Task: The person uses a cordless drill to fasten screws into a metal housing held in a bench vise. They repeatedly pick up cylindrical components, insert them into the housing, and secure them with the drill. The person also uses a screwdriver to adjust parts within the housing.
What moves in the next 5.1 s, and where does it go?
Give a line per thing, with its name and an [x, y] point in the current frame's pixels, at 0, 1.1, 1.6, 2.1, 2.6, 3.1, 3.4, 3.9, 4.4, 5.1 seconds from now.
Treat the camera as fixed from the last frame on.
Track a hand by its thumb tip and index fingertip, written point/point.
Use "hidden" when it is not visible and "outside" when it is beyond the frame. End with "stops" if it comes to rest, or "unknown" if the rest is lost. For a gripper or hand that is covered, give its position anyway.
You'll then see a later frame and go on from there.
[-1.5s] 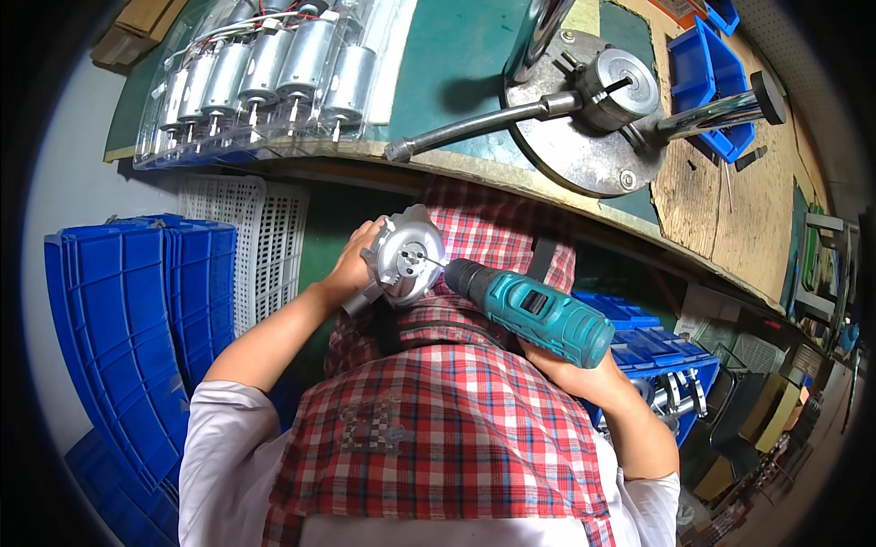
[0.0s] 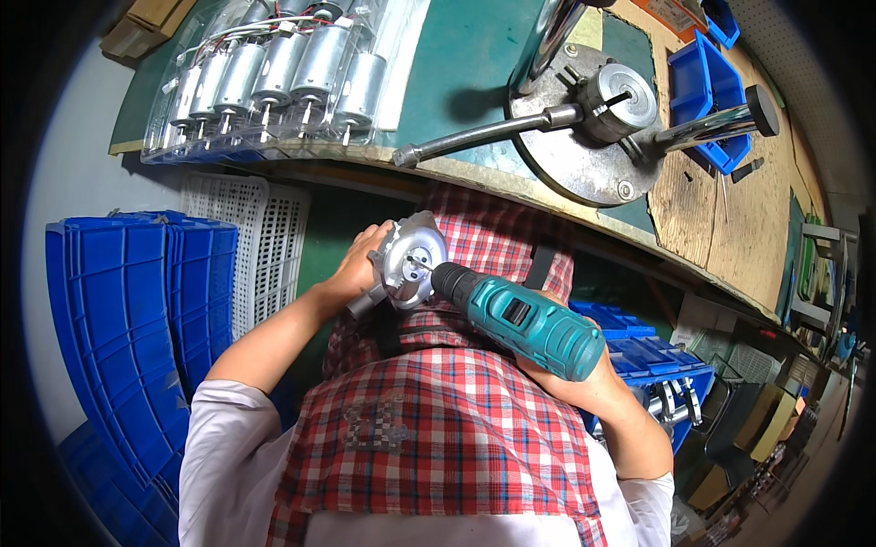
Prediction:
teal cordless drill: [527, 319] [527, 325] [524, 326] [639, 341] [810, 294] [743, 222] [754, 236] stops
silver pump housing with motor attached: [409, 263] [408, 257] [409, 256] [414, 247] [718, 110] [648, 50] [679, 61] [653, 62] [663, 61] [664, 61]
steel vise lever: [482, 135] [482, 135] [482, 135] [482, 135] [546, 138] [607, 146] [640, 152] [568, 168] [497, 158] [484, 204]
left hand: [402, 269]/[397, 234] [399, 260]/[398, 230] [400, 264]/[395, 216] [407, 239]/[418, 224] [556, 71]/[589, 58] [606, 79]/[605, 45] [613, 103]/[612, 66] [617, 111]/[611, 77] [618, 111]/[620, 78] [624, 114]/[618, 84]
right hand: [513, 355]/[519, 299] [518, 366]/[523, 314] [512, 360]/[518, 311] [598, 383]/[614, 343] [792, 285]/[796, 271] [744, 243]/[767, 217] [654, 185]/[672, 169] [554, 218]/[563, 210] [453, 189]/[460, 197] [473, 189]/[472, 189]

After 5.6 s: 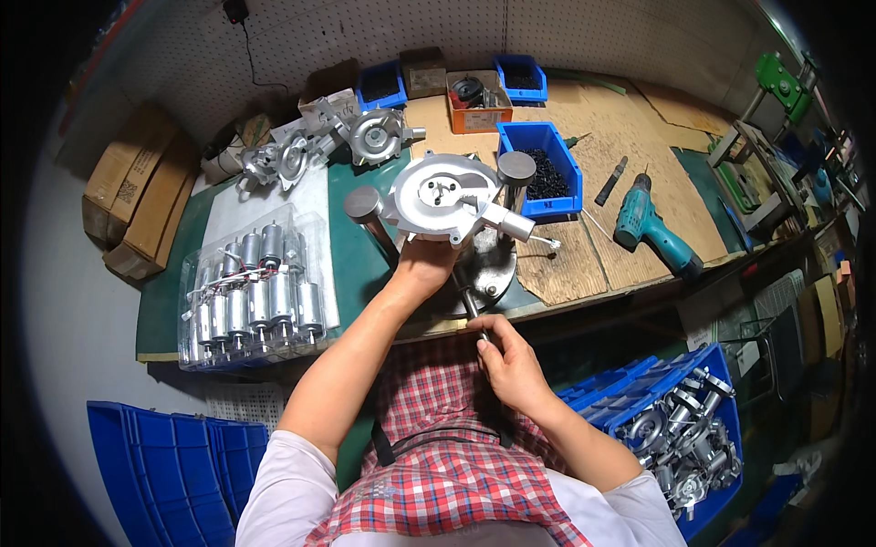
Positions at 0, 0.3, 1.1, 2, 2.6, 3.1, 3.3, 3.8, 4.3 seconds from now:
teal cordless drill: [646, 223] [646, 223] [638, 219] [474, 13] [468, 25] [466, 26] [467, 28] [444, 28] [430, 35]
steel vise lever: [471, 306] [474, 305] [520, 280] stops
left hand: [471, 236]/[461, 216] [471, 240]/[465, 219] [441, 293]/[423, 253] [509, 100]/[469, 55] [504, 101]/[469, 72] [501, 99]/[464, 66] [502, 97]/[455, 70] [491, 105]/[453, 72] [472, 108]/[435, 78]
right hand: [480, 343]/[472, 330] [489, 344]/[496, 310] [637, 239]/[656, 205] [537, 71]/[535, 7] [533, 79]/[518, 6] [532, 75]/[523, 4] [541, 82]/[517, 8] [514, 49]/outside [504, 40]/outside

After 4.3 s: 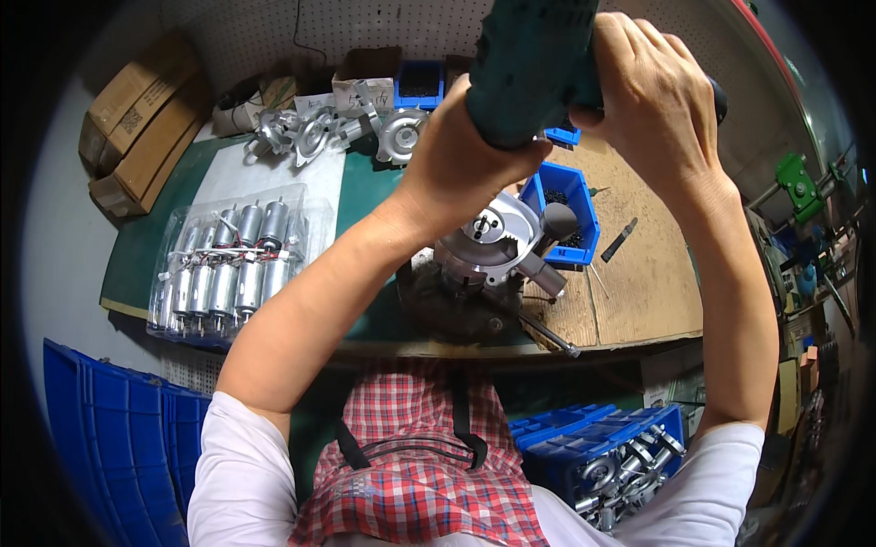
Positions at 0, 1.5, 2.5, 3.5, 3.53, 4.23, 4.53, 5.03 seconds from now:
teal cordless drill: [534, 68] [574, 84] [591, 91] [566, 83] [566, 83] [534, 91] [554, 87] [567, 86]
left hand: [545, 155]/[513, 109] [575, 168]/[552, 107] [578, 170]/[552, 115] [563, 167]/[539, 106] [563, 168]/[540, 107] [554, 184]/[544, 151] [553, 178]/[547, 155] [560, 180]/[551, 155]
right hand: [588, 95]/[590, 31] [618, 123]/[632, 53] [622, 129]/[640, 59] [596, 119]/[615, 37] [597, 120]/[615, 37] [599, 114]/[615, 47] [627, 134]/[623, 47] [654, 116]/[653, 91]

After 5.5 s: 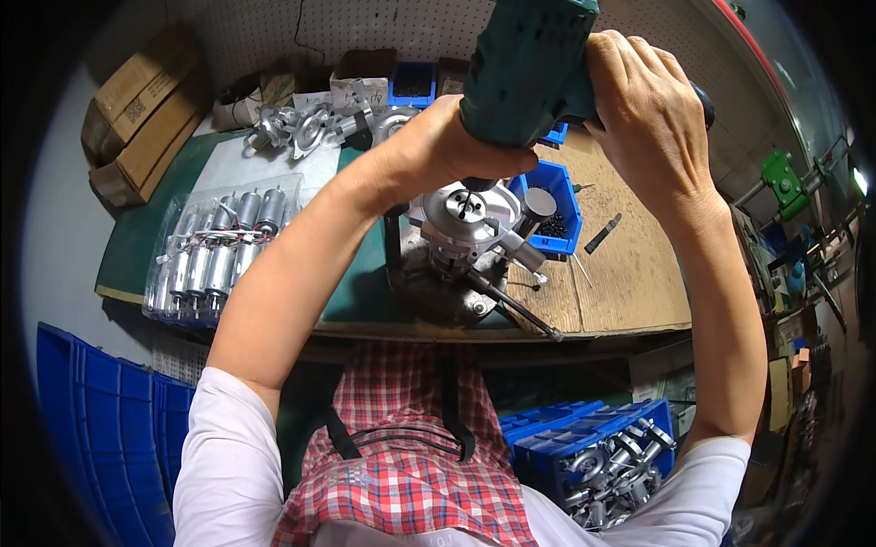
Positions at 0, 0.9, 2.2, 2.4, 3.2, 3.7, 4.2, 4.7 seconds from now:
teal cordless drill: [528, 75] [526, 79] [518, 69] [518, 69] [595, 39] [611, 262] [611, 249] [639, 267]
left hand: [530, 165]/[527, 149] [535, 155]/[517, 134] [522, 159]/[497, 114] [521, 150]/[491, 117] [528, 171]/[526, 124] [520, 295]/[529, 243] [522, 276]/[539, 215] [448, 278]/[437, 252]
right hand: [592, 93]/[586, 46] [582, 115]/[589, 55] [550, 78]/[526, 40] [544, 51]/[518, 1] [612, 135]/[619, 74] [587, 307]/[604, 261] [593, 289]/[613, 245] [650, 286]/[654, 252]

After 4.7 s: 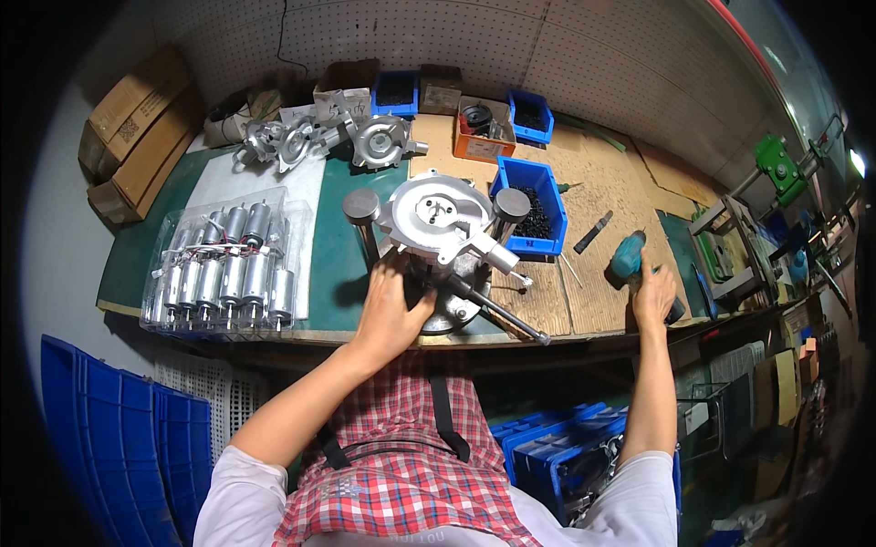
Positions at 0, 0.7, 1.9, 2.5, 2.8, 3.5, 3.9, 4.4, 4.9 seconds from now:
silver pump housing with motor attached: [439, 216] [432, 210] [426, 217] [434, 218] [433, 238] [702, 428] [654, 533] hidden hidden
steel vise lever: [501, 312] [466, 312] [358, 302] stops
left hand: [426, 284]/[414, 258] [447, 250]/[444, 231] [446, 244]/[437, 228] [439, 246]/[439, 224] [424, 262]/[430, 238] [453, 432]/[461, 360] [369, 350]/[379, 293] [219, 211]/[209, 190] [226, 229]/[215, 213]
right hand: [645, 283]/[647, 247] [478, 336]/[486, 341] [486, 375]/[476, 381] [374, 380]/[373, 369] [461, 379]/[467, 353] [683, 437]/[698, 446] [650, 534]/outside [718, 418]/[728, 412] [639, 358]/[650, 342]

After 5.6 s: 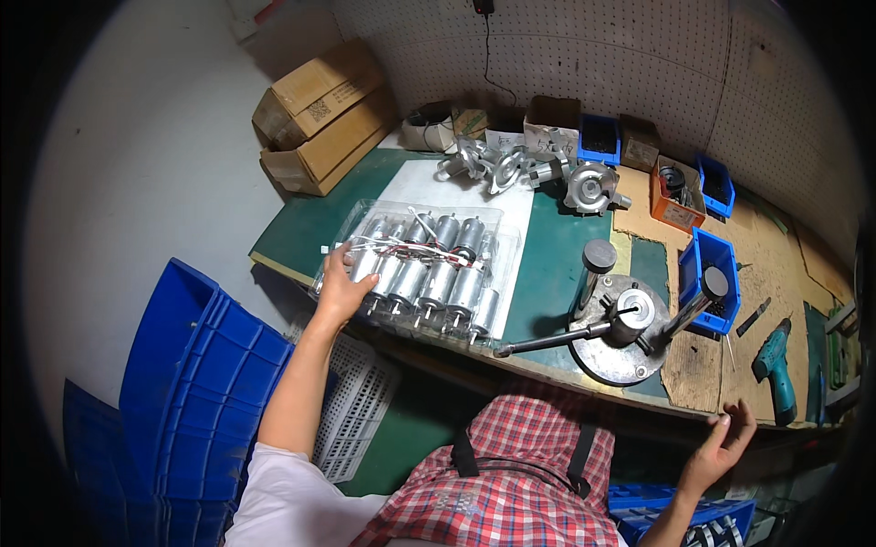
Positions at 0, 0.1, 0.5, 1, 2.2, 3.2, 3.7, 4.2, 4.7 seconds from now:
silver cylindrical motor: [364, 267] [361, 266] [388, 257] [634, 406] [698, 452] [524, 434] [530, 424] [595, 404] [558, 438]
silver pump housing: [591, 189] [591, 189] [591, 189] [591, 189] [523, 301] [531, 414] [522, 444] [559, 414] [557, 436]
left hand: [375, 278]/[348, 251] [375, 276]/[351, 255] [397, 268]/[377, 236] [593, 417]/[620, 355] [452, 283]/[469, 285] [521, 448]/[535, 414] [536, 449]/[532, 404] [511, 398]/[510, 364] [556, 424]/[557, 398]
right hand: [726, 417]/[738, 400] [712, 411]/[723, 393] [661, 415]/[662, 401] [625, 441]/[664, 381] [693, 479]/[729, 443] [532, 459]/[539, 426] [543, 442]/[552, 418] [598, 404]/[594, 408] [566, 434]/[556, 423]

